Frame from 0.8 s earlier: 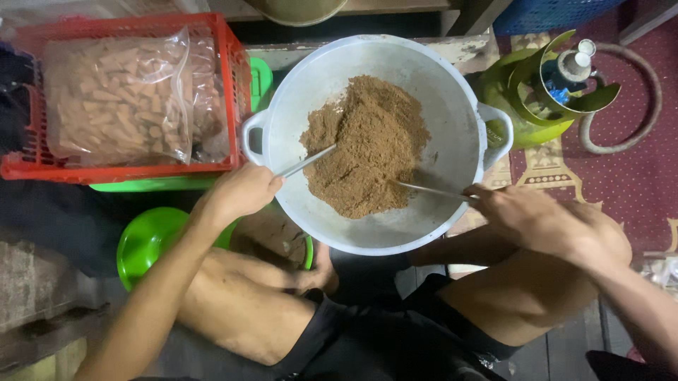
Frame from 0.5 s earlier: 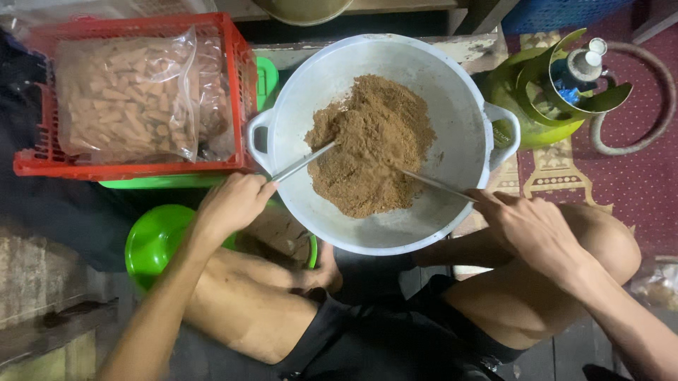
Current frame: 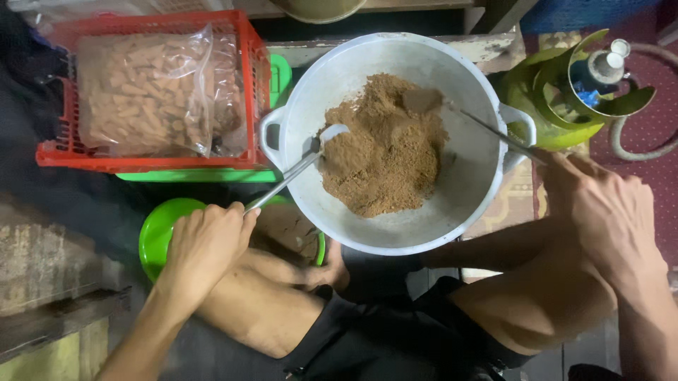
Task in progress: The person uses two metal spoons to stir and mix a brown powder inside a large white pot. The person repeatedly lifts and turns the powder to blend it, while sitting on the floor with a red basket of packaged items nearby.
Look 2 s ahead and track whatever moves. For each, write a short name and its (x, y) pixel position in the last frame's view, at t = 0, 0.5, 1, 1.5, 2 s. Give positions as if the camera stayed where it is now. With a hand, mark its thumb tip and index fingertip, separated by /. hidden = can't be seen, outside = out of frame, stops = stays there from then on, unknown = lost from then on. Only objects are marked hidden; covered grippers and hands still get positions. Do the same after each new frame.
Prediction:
long metal spoon: (302, 166) (318, 189) (324, 195) (339, 176) (327, 161)
long metal spatula spoon: (477, 122) (445, 166) (477, 187) (444, 170) (455, 142)
left hand: (253, 214)/(230, 227) (284, 228)/(266, 244) (292, 237)/(283, 256) (308, 213)/(298, 232) (294, 223)/(284, 236)
right hand: (583, 184)/(557, 143) (502, 195)/(489, 176) (561, 229)/(536, 216) (487, 212)/(476, 185) (499, 180)/(488, 158)

